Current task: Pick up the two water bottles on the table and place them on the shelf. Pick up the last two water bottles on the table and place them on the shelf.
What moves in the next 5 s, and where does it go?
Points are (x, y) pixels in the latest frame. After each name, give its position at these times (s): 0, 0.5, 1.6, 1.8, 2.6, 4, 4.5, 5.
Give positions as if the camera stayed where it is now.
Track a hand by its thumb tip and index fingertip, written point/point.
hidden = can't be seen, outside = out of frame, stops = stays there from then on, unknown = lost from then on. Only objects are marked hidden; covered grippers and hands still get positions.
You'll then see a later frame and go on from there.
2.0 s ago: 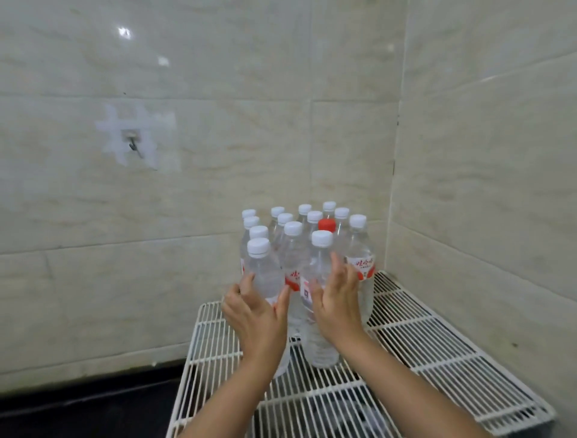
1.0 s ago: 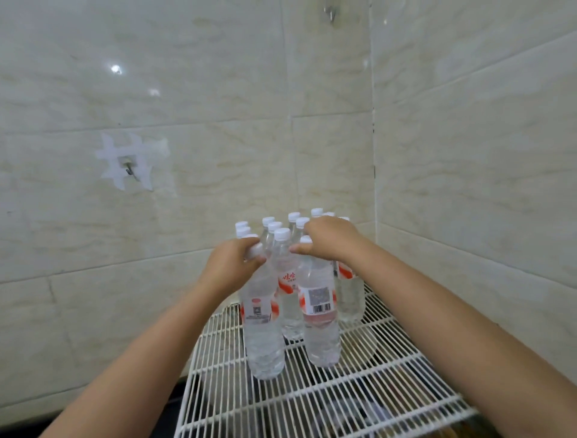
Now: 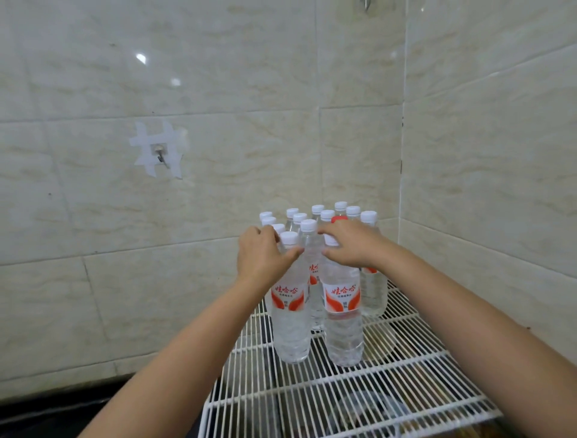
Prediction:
clear water bottle with white cap and red-white label: (342, 301) (325, 293) stops
left hand: (299, 243)/(274, 233) (293, 238)/(286, 228) (220, 253)/(225, 237) (101, 318)/(100, 284) unknown
right hand: (319, 247)/(310, 226) (314, 244)/(310, 234) (279, 255)/(281, 225) (181, 306)/(192, 275) unknown

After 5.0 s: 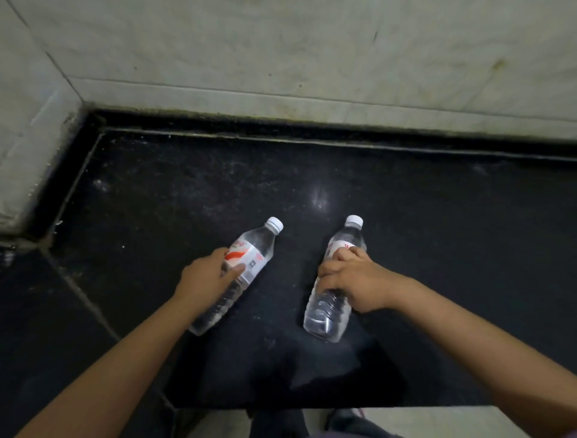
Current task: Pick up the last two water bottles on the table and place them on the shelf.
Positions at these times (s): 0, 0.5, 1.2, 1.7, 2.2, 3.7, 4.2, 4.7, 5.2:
clear water bottle with white cap and red-white label: (234, 277) (223, 262) (458, 304) outside outside outside outside outside outside
clear water bottle with white cap and red-white label: (335, 280) (324, 273) (568, 345) outside outside outside outside outside outside
left hand: (241, 265)/(230, 255) (255, 255)/(229, 229) (515, 306)/(475, 270) outside outside outside outside outside outside
right hand: (339, 293)/(310, 289) (300, 253)/(329, 220) outside outside unknown

